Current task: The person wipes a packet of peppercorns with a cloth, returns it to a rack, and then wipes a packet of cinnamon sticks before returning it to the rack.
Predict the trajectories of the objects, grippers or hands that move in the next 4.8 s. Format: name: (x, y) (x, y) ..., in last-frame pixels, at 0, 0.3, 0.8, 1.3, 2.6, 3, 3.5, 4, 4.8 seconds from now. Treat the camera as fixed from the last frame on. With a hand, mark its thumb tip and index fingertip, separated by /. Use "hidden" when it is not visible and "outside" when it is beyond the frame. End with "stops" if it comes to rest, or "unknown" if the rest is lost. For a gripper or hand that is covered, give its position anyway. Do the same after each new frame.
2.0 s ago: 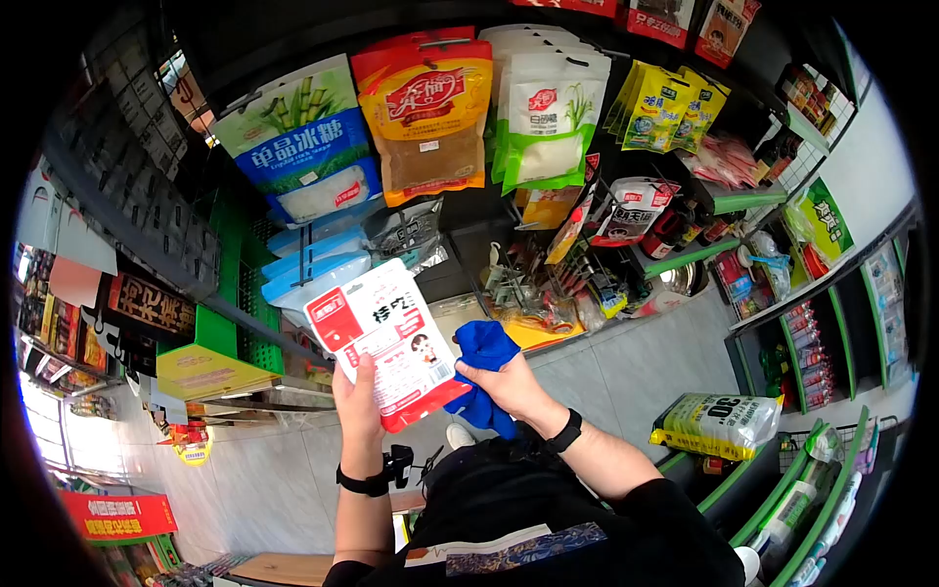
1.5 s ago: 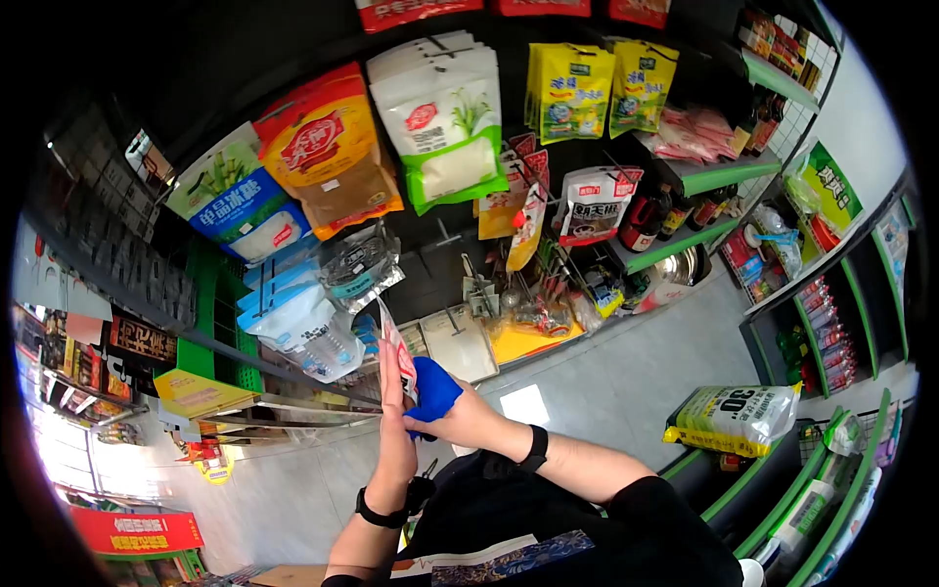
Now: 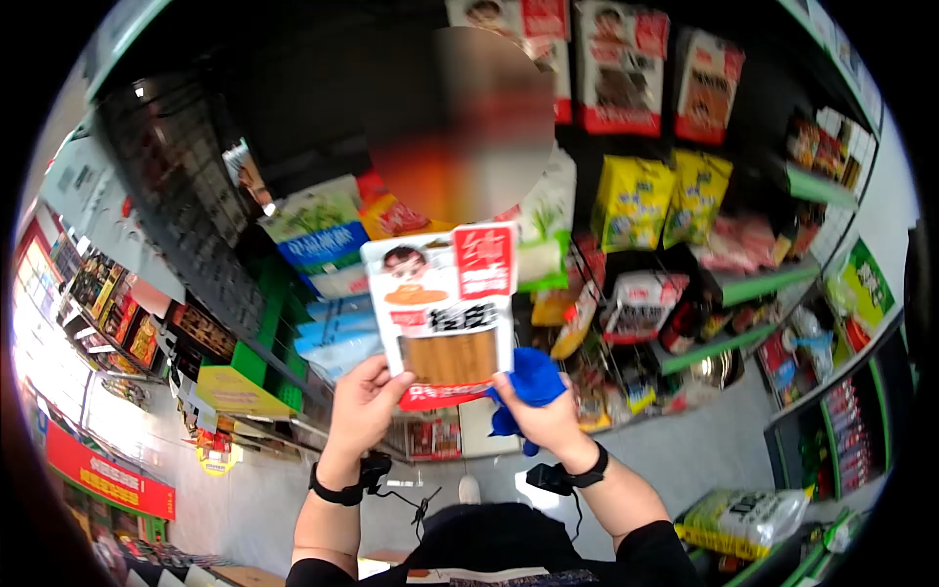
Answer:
red and white cinnamon stick packet: (443, 314) (419, 154) (386, 82) (389, 88) (363, 81) (398, 82) stops
blue cleaning cloth: (528, 387) (510, 251) (467, 159) (470, 159) (487, 261) (575, 351) (564, 453) (547, 465) (515, 464)
left hand: (407, 377)/(407, 360) (365, 221)/(373, 211) (330, 132)/(343, 123) (342, 130)/(354, 128) (316, 132)/(303, 129) (333, 237)/(325, 218) (432, 498)/(431, 504) (439, 515)/(441, 514) (439, 452)/(432, 452)
right hand: (494, 378)/(500, 365) (472, 219)/(482, 217) (432, 126)/(443, 129) (438, 126)/(449, 137) (457, 232)/(460, 212) (551, 329)/(553, 306) (583, 422)/(564, 412) (575, 437)/(550, 432) (522, 461)/(522, 456)

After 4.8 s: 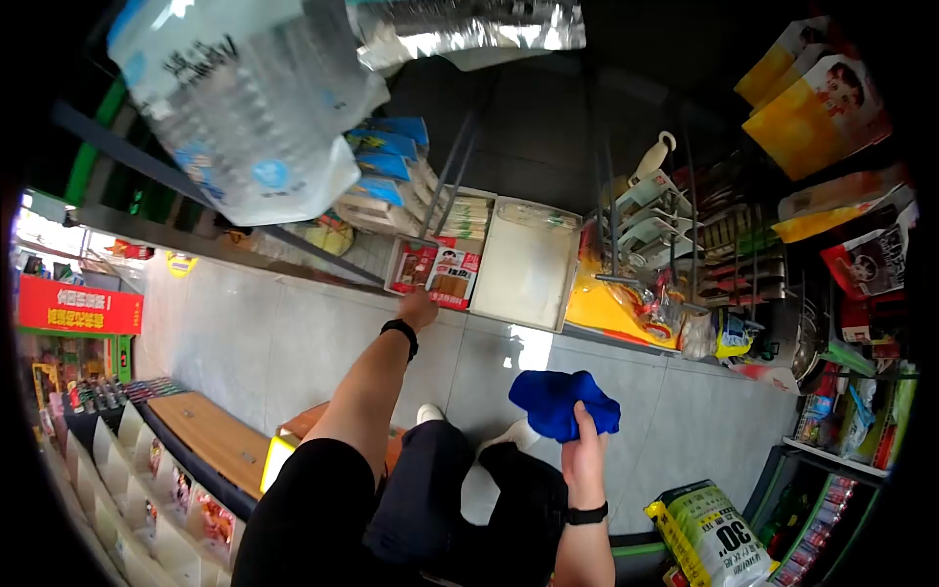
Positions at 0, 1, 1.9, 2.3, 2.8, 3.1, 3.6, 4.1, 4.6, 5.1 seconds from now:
red and white cinnamon stick packet: (453, 277) (414, 353) hidden hidden hidden hidden hidden hidden hidden hidden
blue cleaning cloth: (563, 404) (555, 464) hidden hidden hidden hidden hidden hidden hidden hidden
left hand: (432, 300)/(423, 295) (398, 382)/(404, 361) unknown
right hand: (580, 406)/(582, 390) (553, 496)/(565, 471) unknown

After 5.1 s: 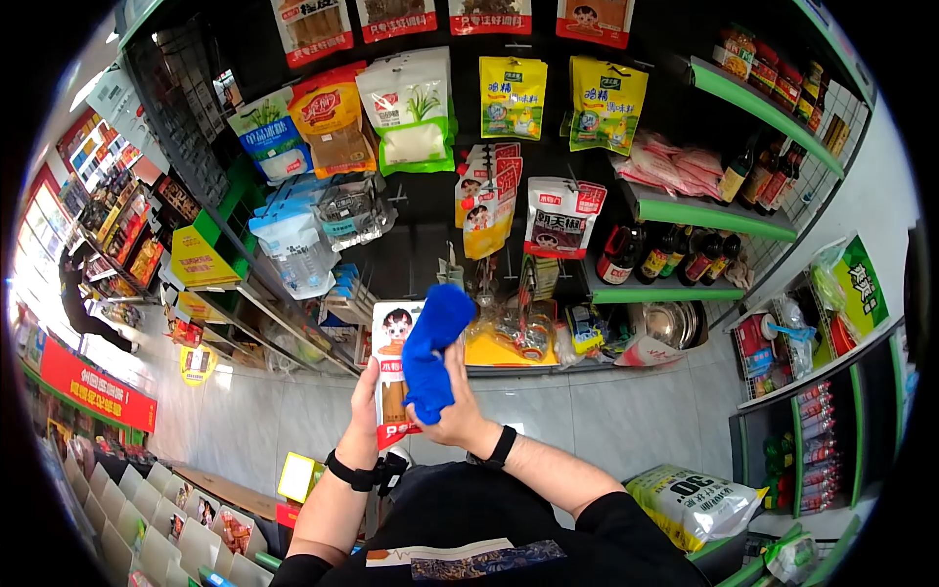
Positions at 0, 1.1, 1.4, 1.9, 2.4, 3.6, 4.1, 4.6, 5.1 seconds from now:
red and white cinnamon stick packet: (398, 371) (412, 379) (401, 375) (394, 361) (381, 377) (410, 368) (391, 354) (330, 317) (315, 265)
blue cleaning cloth: (434, 349) (431, 330) (437, 345) (513, 339) (420, 352) (444, 354) (429, 332) (353, 287) (348, 291)
left hand: (370, 356)/(412, 338) (385, 359)/(418, 346) (367, 350)/(404, 336) (345, 345)/(386, 325) (347, 341)/(398, 320) (396, 358)/(422, 342) (379, 350)/(411, 336) (320, 296)/(357, 286) (287, 258)/(326, 246)
right hand: (407, 405)/(427, 351) (412, 364)/(418, 325) (427, 380)/(428, 339) (558, 336)/(519, 322) (386, 400)/(382, 356) (437, 341)/(433, 323) (407, 340)/(408, 321) (331, 303)/(361, 256) (331, 302)/(339, 288)

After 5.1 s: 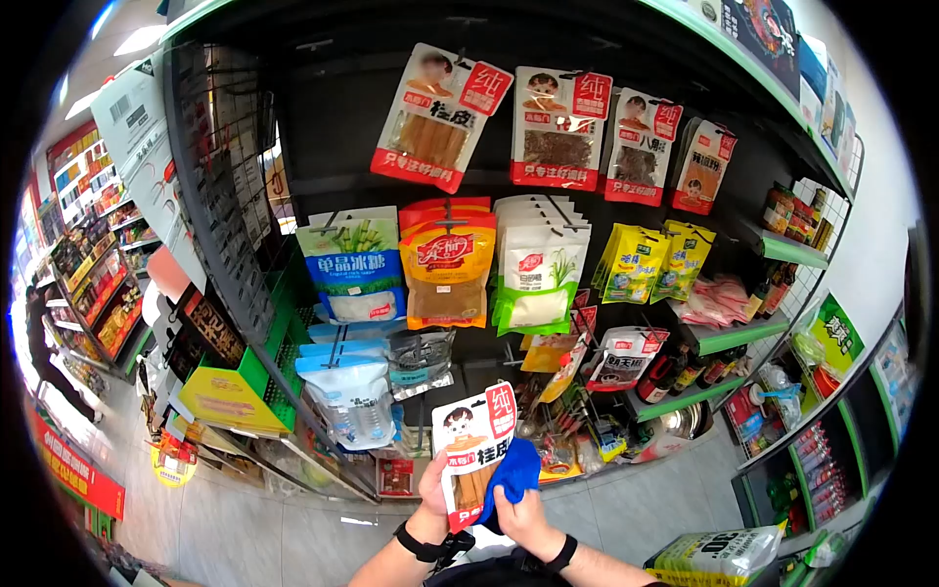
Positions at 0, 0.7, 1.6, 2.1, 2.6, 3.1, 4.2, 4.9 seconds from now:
red and white cinnamon stick packet: (475, 455) (483, 434) (482, 451) (474, 441) (461, 433) (458, 423) stops
blue cleaning cloth: (514, 475) (550, 451) (541, 449) (542, 462) (520, 477) (508, 490) (525, 451) (498, 480)
left hand: (438, 450)/(476, 430) (434, 430)/(457, 408) (437, 445)/(459, 425) (424, 428)/(445, 412) (417, 423)/(438, 405) (414, 426)/(425, 402) (420, 434)/(454, 408) (430, 426)/(465, 403)
right hand: (495, 489)/(498, 472) (539, 453)/(538, 443) (537, 427)/(537, 412) (545, 427)/(532, 432) (549, 436)/(517, 436) (510, 471)/(500, 442) (511, 456)/(512, 438) (491, 506)/(473, 488)

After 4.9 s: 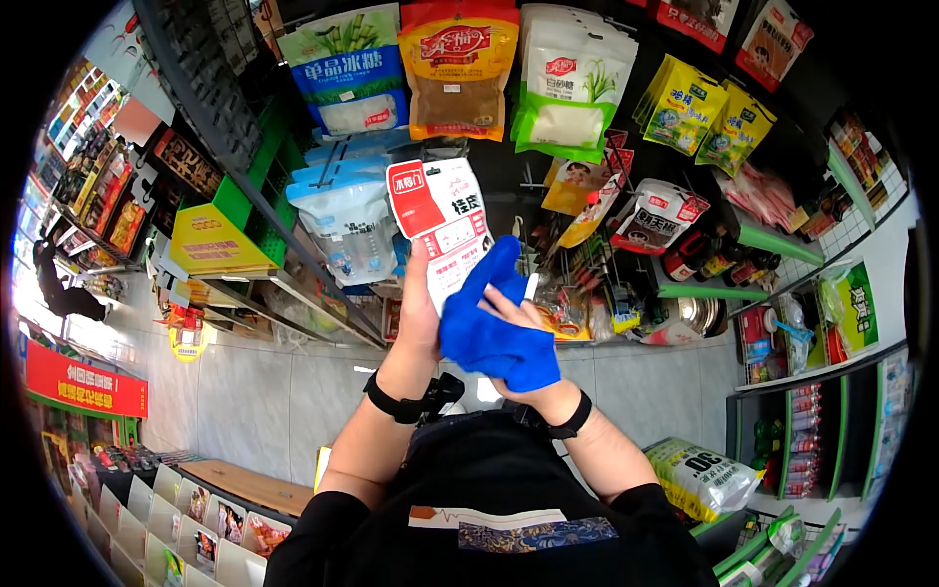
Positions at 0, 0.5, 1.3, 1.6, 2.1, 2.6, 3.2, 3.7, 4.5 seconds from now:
red and white cinnamon stick packet: (446, 235) (467, 248) (478, 256) (468, 301) (478, 296) (454, 298) (458, 315) (464, 367) (463, 309)
blue cleaning cloth: (496, 323) (502, 294) (503, 304) (519, 273) (527, 296) (525, 298) (519, 302) (513, 306) (509, 320)
left hand: (412, 239)/(464, 217) (417, 244)/(487, 224) (439, 267)/(493, 250) (476, 299)/(500, 274) (462, 297)/(495, 278) (475, 336)/(495, 300) (473, 354)/(489, 321) (486, 357)/(502, 314) (474, 310)/(493, 293)
right hand: (483, 357)/(463, 329) (481, 312)/(478, 270) (482, 319)/(473, 279) (502, 283)/(488, 243) (527, 284)/(516, 258) (495, 318)/(489, 287) (501, 295)/(489, 268) (481, 328)/(471, 290) (494, 321)/(492, 279)

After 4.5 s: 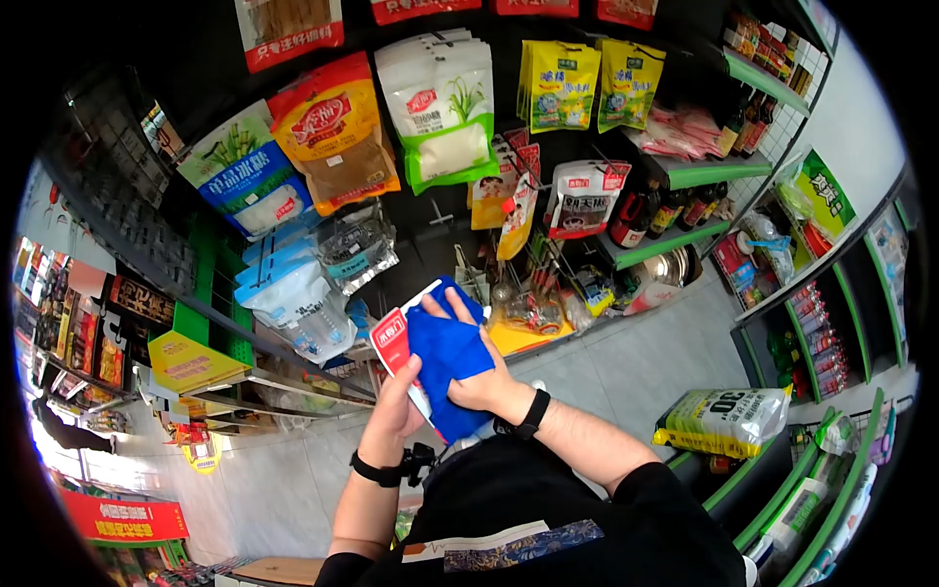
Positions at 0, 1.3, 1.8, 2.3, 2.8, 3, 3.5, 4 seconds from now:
red and white cinnamon stick packet: (406, 360) (484, 284) (500, 256) (274, 28) outside outside outside outside
blue cleaning cloth: (448, 357) (555, 329) (571, 331) (543, 323) (505, 319) (484, 315) (479, 314) (470, 305)
left hand: (414, 358)/(431, 335) (485, 283)/(435, 279) (519, 301)/(500, 276) (249, 70)/(253, 62) (235, 16)/(250, 9) (242, 12)/(256, 6) (262, 24)/(268, 20) (266, 22)/(272, 18)
right hand: (435, 362)/(418, 326) (537, 327)/(528, 311) (556, 300)/(558, 311) (530, 302)/(526, 303) (496, 296)/(492, 298) (474, 297)/(471, 301) (468, 295)/(466, 300) (463, 288)/(461, 300)

